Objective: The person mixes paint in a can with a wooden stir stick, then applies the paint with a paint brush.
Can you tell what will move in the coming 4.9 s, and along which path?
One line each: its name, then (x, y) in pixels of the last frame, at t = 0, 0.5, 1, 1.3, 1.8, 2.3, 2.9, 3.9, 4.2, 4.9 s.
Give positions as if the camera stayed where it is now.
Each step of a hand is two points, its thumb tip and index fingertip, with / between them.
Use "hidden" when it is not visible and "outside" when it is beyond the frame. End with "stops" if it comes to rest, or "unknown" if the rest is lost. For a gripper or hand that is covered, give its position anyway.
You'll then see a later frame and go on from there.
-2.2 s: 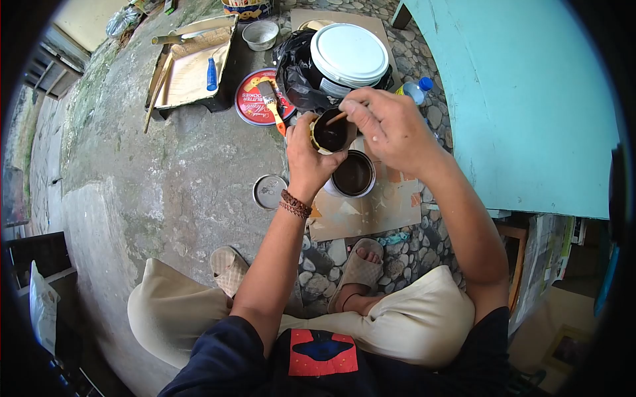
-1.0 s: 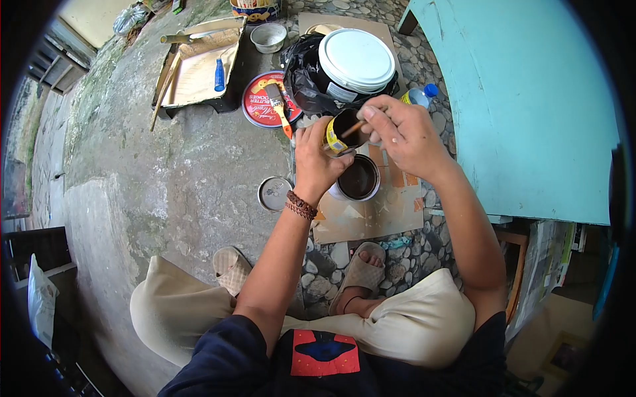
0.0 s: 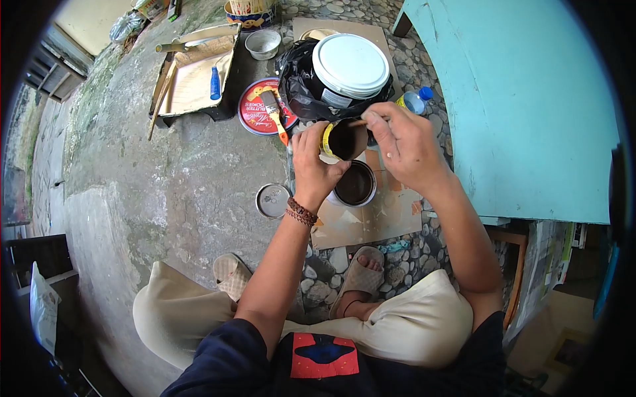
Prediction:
small yellow-labeled can: (343, 140) (338, 137) (327, 134) (327, 134) (326, 133) (334, 135) (331, 134) (329, 132) (336, 134) (341, 135)
wooden stir stick: (360, 123) (347, 129) (367, 133) (359, 140) (374, 134) (373, 134) (380, 130) (378, 141) (370, 138) (378, 138)
left hand: (345, 157)/(328, 124) (341, 152)/(324, 120) (340, 140)/(308, 112) (333, 142)/(307, 113) (325, 150)/(307, 118) (330, 154)/(317, 120) (329, 153)/(316, 120) (329, 157)/(316, 123) (336, 158)/(324, 123) (341, 159)/(330, 124)
right hand: (370, 124)/(370, 119) (361, 133)/(360, 127) (404, 146)/(402, 136) (381, 155)/(381, 144) (406, 130)/(401, 126) (394, 123)/(391, 122) (420, 121)/(416, 119) (422, 152)/(416, 147) (408, 150)/(402, 141) (400, 139)/(395, 137)

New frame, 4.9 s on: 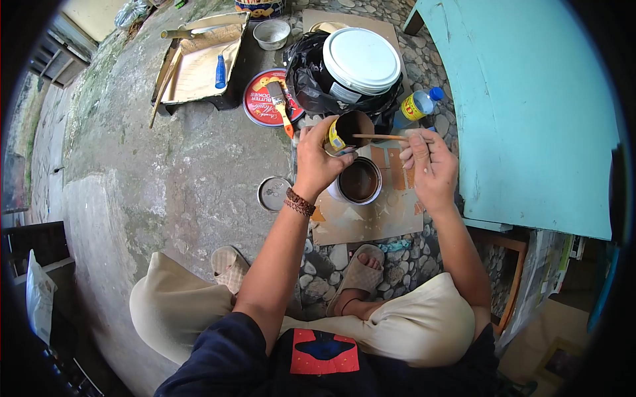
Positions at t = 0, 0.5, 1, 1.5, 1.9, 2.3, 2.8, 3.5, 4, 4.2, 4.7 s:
small yellow-labeled can: (350, 131) (349, 130) (344, 128) (343, 133) (336, 138) (311, 149) (308, 164) (316, 170) (351, 180) (353, 180) (357, 182)
wooden stir stick: (390, 137) (383, 136) (385, 139) (412, 134) (364, 124) (319, 121) (314, 137) (321, 145) (373, 165) stops
large white can of brown paint: (357, 181) (357, 181) (357, 181) (357, 181) (357, 181) (357, 181) (360, 180) (370, 174) (403, 185) (401, 187) (397, 190)
left hand: (348, 156)/(339, 119) (348, 156)/(337, 118) (343, 154)/(332, 117) (343, 156)/(332, 118) (343, 163)/(330, 127) (322, 169)/(305, 142) (322, 182)/(309, 160) (334, 184)/(317, 166) (359, 197)/(343, 168) (358, 198)/(343, 169) (352, 198)/(342, 167)
right hand: (412, 139)/(406, 136) (413, 152)/(408, 141) (427, 149)/(420, 143) (455, 137)/(445, 133) (376, 110)/(380, 109) (388, 192)/(399, 170) (339, 203)/(378, 166) (352, 197)/(384, 161) (388, 210)/(421, 168) (386, 211)/(419, 169) (385, 211)/(416, 173)

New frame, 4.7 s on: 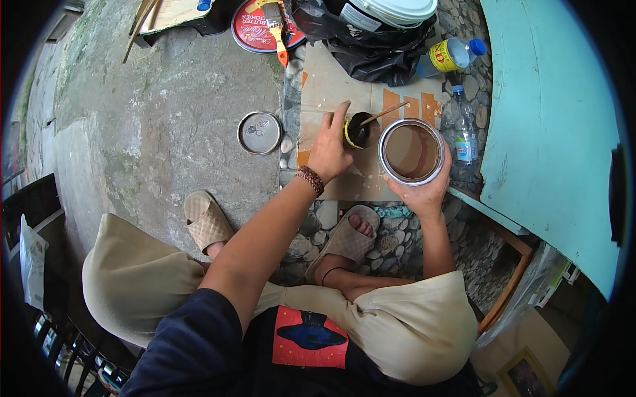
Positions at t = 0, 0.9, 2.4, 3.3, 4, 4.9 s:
large white can of brown paint: (411, 152) (402, 147) hidden (401, 151) (403, 154) (401, 161)

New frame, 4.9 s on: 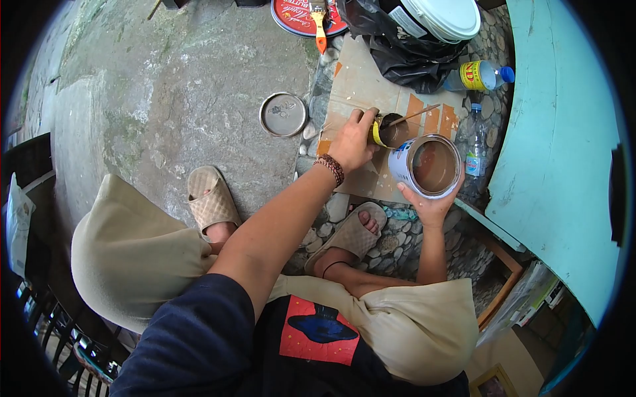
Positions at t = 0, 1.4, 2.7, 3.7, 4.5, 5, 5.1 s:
large white can of brown paint: (426, 166) (428, 161) (440, 173) (441, 159) (433, 155) stops
paint brush with yellow and orange handle: (318, 19) (318, 19) (318, 19) (318, 19) (317, 20) (457, 52) (482, 79)
left hand: (372, 148)/(374, 110) (368, 146)/(376, 109) (355, 138)/(366, 103) (304, 85)/(310, 57) (322, 43)/(304, 41) (470, 92)/(451, 89) (495, 131)/(479, 120)
right hand: (401, 185)/(457, 157) (401, 181)/(457, 154) (418, 194)/(466, 167) (413, 161)/(460, 163) (486, 211)/(500, 207) (480, 95)/(471, 46) (488, 118)/(489, 81)

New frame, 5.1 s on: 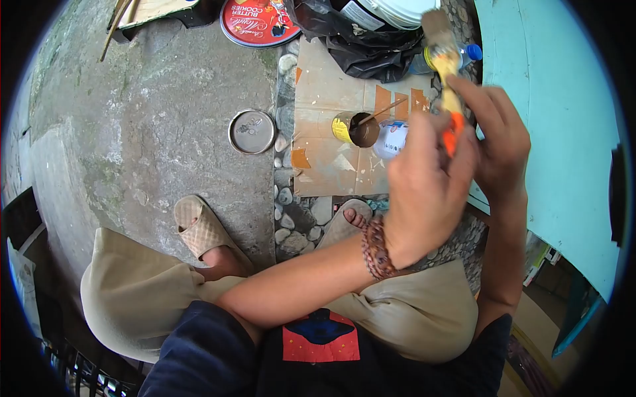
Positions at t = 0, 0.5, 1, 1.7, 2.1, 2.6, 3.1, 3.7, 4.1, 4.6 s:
paint brush with yellow and orange handle: (447, 77) (462, 115) (432, 112) (467, 139) (456, 138) (450, 140) (448, 152) (460, 170) (451, 173) (442, 153)
left hand: (465, 132)/(448, 123) (418, 211)/(412, 197) (381, 202)/(374, 191) (361, 190)/(355, 184) (358, 186)/(352, 180) (332, 156)/(323, 150) (327, 146)/(321, 139) (326, 142)/(320, 134) stops
right hand: (457, 115)/(455, 80) (470, 112)/(472, 111) (439, 105)/(438, 103) (473, 135)/(477, 134) (463, 137)/(468, 138) (452, 142)/(454, 139) (450, 160)/(453, 153) (466, 181)/(466, 172) (462, 182)/(457, 175) (451, 158)/(445, 150)

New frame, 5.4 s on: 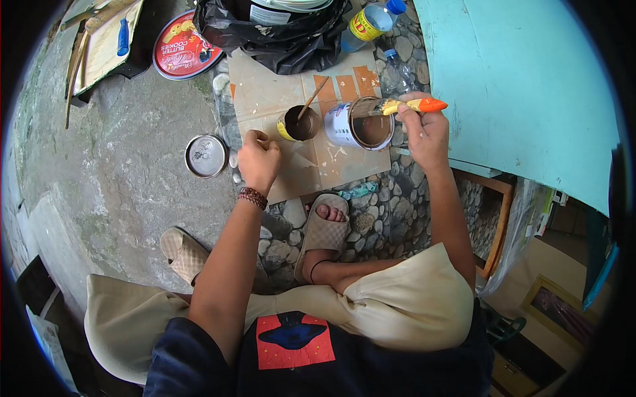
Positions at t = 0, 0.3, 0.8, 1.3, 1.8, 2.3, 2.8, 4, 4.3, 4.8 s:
paint brush with yellow and orange handle: (395, 106) (398, 104) (418, 118) (408, 108) (392, 115) (392, 130) (402, 114) (400, 145) (421, 132) (422, 141)
right hand: (402, 104)/(401, 97) (407, 99)/(407, 95) (425, 116)/(428, 117) (412, 107)/(418, 110) (391, 120)/(398, 112) (400, 139)/(403, 130) (408, 119)/(409, 113) (414, 154)/(412, 144) (433, 144)/(431, 139) (429, 145)/(429, 140)

